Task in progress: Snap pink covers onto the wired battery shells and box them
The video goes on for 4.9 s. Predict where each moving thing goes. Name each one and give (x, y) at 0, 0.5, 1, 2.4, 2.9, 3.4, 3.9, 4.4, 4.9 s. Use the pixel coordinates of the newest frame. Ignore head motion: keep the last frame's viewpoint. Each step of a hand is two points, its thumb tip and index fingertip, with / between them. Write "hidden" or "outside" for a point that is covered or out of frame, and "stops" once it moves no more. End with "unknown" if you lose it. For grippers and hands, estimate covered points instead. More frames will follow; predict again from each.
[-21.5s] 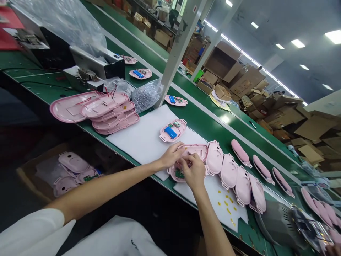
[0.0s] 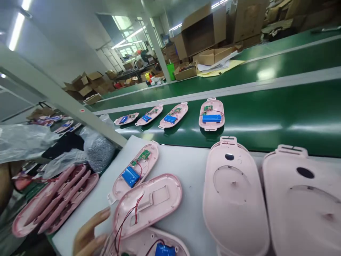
pink cover with wires: hidden hidden (158, 177) (167, 194) (167, 194) (172, 205) (173, 219) (161, 207) (163, 205)
pink battery shell: (212, 114) (212, 114) (212, 114) (229, 106) (113, 176) (112, 180) stops

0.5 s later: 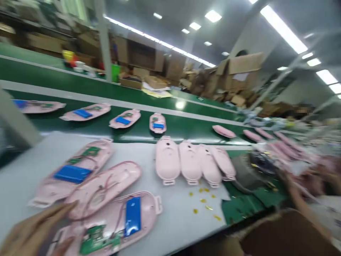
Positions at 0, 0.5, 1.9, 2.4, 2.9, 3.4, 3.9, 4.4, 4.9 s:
pink cover with wires: hidden (117, 174) (125, 188) (125, 188) (133, 191) (137, 197) (122, 196) (124, 194) (125, 195)
pink battery shell: (157, 123) (157, 123) (171, 124) (25, 194) (24, 201) stops

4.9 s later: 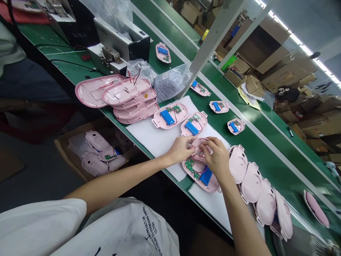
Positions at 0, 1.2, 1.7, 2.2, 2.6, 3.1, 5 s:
pink cover with wires: (200, 149) (203, 150) (210, 150) (218, 150) (209, 145) (205, 144) (291, 164)
pink battery shell: (236, 126) (236, 126) (236, 126) (236, 126) (236, 126) (236, 126) (206, 138)
left hand: (195, 149)/(201, 139) (205, 148)/(204, 143) unknown
right hand: (203, 146)/(201, 146) (223, 148)/(222, 147) outside (333, 255)/(333, 255) (199, 154)/(196, 157) (193, 150)/(193, 155) unknown

